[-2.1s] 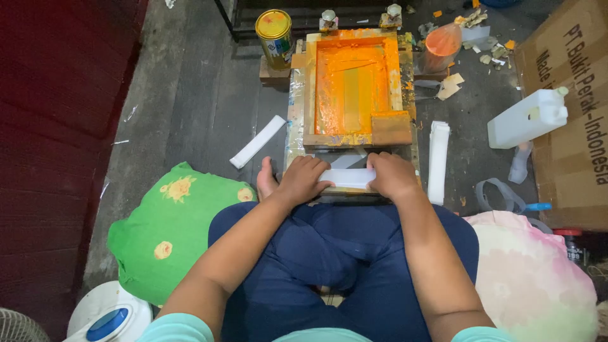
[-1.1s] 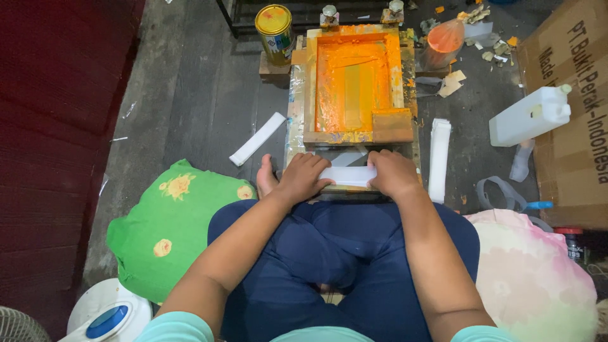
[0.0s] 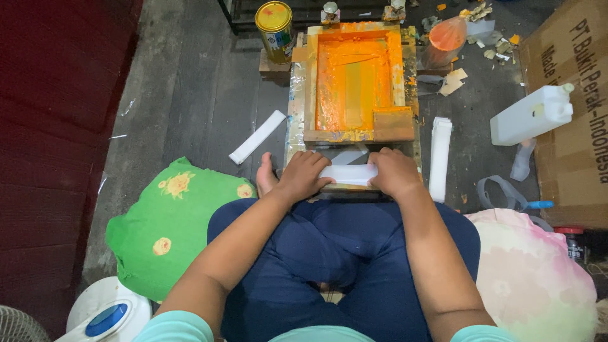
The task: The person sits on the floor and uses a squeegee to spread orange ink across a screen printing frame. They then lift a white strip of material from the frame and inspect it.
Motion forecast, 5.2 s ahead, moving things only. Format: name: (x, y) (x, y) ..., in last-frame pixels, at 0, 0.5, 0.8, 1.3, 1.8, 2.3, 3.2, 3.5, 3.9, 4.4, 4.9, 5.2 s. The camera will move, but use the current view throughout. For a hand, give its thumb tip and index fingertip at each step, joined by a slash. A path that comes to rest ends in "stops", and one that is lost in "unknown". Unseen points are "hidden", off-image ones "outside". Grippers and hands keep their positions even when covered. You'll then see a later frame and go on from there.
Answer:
translucent white strip: hidden (349, 173) (349, 172) (349, 173) (349, 173) (352, 173) (341, 137) (340, 133) (342, 129) (350, 130) (365, 137) (373, 141)
left hand: (333, 180)/(329, 163) (332, 180)/(330, 163) (332, 180)/(330, 163) (332, 180)/(330, 163) (333, 180)/(329, 163) (331, 178)/(327, 166) (297, 130)/(298, 131) (294, 127)/(297, 129) (291, 126)/(298, 128) (299, 129)/(303, 128) (312, 134)/(320, 132) (323, 140)/(329, 138)
right hand: (372, 182)/(372, 166) (372, 182)/(372, 165) (366, 175)/(372, 168) (364, 169)/(375, 176) (366, 170)/(363, 172) (365, 172)/(361, 170) (371, 140)/(375, 127) (379, 132)/(379, 128) (394, 122)/(386, 122) (385, 124)/(376, 123) (365, 134)/(359, 129) (352, 138)/(348, 148)

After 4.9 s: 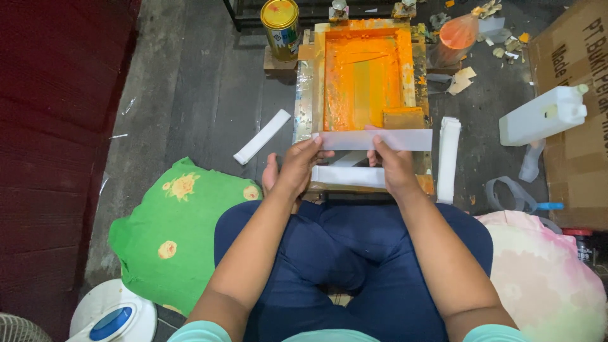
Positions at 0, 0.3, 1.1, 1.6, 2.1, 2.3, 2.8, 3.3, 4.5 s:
translucent white strip: (374, 140) (383, 144) (400, 149) (388, 160) (393, 163) (395, 161) (385, 160) (369, 157) (330, 144)
left hand: (321, 136)/(328, 134) (332, 143)/(338, 141) (343, 158)/(347, 157) (344, 159)/(348, 159) (343, 159)/(347, 157) (341, 157)/(343, 154) (332, 149)/(335, 150) (319, 142)/(318, 151) (285, 135)/(290, 141)
right hand: (375, 137)/(368, 131) (362, 142)/(357, 151) (347, 156)/(343, 147) (345, 160)/(341, 147) (348, 156)/(343, 148) (350, 155)/(345, 146) (352, 154)/(347, 143) stops

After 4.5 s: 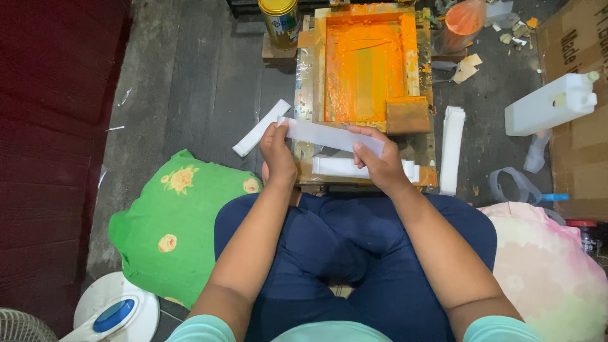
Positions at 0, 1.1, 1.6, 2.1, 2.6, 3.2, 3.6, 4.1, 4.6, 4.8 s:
translucent white strip: (331, 136) (320, 133) (320, 132) (320, 131) (323, 130) (327, 126) (317, 130) (302, 138) stops
left hand: (285, 126)/(289, 133) (273, 123)/(280, 130) (273, 124)/(279, 130) (274, 123)/(280, 129) (275, 120)/(282, 129) (281, 114)/(288, 114) (307, 125)/(318, 110) (342, 140)/(355, 132) stops
right hand: (356, 143)/(350, 130) (362, 140)/(355, 125) (366, 137)/(357, 126) (368, 136)/(359, 127) (371, 134)/(362, 127) (376, 132)/(370, 126) (366, 136)/(362, 131) (349, 149)/(349, 148) (344, 149)/(347, 149) (351, 149)/(351, 149)

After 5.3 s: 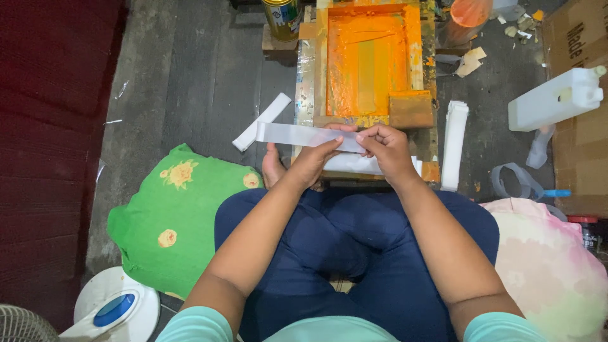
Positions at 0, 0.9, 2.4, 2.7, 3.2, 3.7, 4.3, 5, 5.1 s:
translucent white strip: (312, 137) (327, 138) (351, 133) (360, 131) (365, 124) (357, 120) stops
left hand: (346, 135)/(353, 128) (343, 134)/(350, 122) (345, 134)/(350, 120) (344, 133)/(348, 120) (333, 126)/(335, 119) (312, 118)/(312, 112) (309, 118)/(310, 112) stops
right hand: (360, 139)/(358, 136) (374, 125)/(373, 126) (405, 113)/(401, 115) (414, 112)/(409, 113) (418, 109)/(415, 108) (408, 110)/(408, 107) (407, 118)/(407, 111) (407, 120)/(405, 117) (408, 122)/(407, 118)

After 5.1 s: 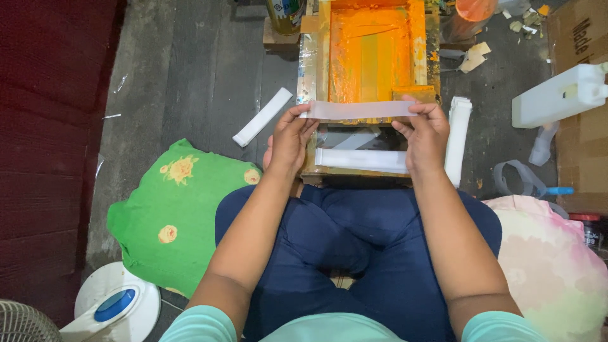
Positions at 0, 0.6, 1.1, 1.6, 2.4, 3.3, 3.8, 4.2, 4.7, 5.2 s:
translucent white strip: (359, 110) (367, 113) (377, 116) (400, 129) (409, 139) (392, 136) (368, 127) (354, 121) (342, 115) (337, 114)
left hand: (307, 116)/(309, 107) (312, 120)/(314, 101) (320, 120)/(321, 104) (340, 130)/(342, 115) (352, 144)/(356, 128) (343, 130)/(338, 121) (322, 117)/(315, 105) (308, 109)/(298, 97) (294, 106)/(284, 94) (292, 104)/(284, 95)
right hand: (411, 118)/(410, 114) (405, 113)/(421, 94) (394, 114)/(392, 102) (369, 125)/(366, 113) (358, 135)/(353, 123) (363, 129)/(358, 118) (370, 125)/(366, 113) (375, 123)/(370, 110) (384, 119)/(377, 106) (386, 117)/(380, 106)

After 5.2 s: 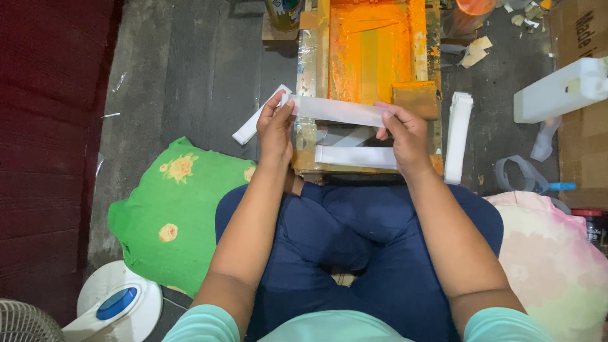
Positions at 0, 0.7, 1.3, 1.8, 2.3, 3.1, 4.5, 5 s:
translucent white strip: (336, 110) (337, 110) (319, 121) (314, 132) (318, 123) (350, 120) (354, 121) (372, 111)
left hand: (291, 101)/(283, 92) (289, 99)/(286, 95) (334, 118)/(340, 101) (349, 127)/(363, 121) (334, 114)/(348, 111) (317, 106)/(335, 103) (316, 108)/(317, 100) (333, 120)/(330, 107)
right hand: (386, 113)/(379, 102) (389, 115)/(383, 104) (368, 124)/(366, 117) (352, 136)/(355, 136) (368, 127)/(368, 124) (403, 114)/(402, 115) (362, 132)/(367, 132) (385, 112)/(390, 116)

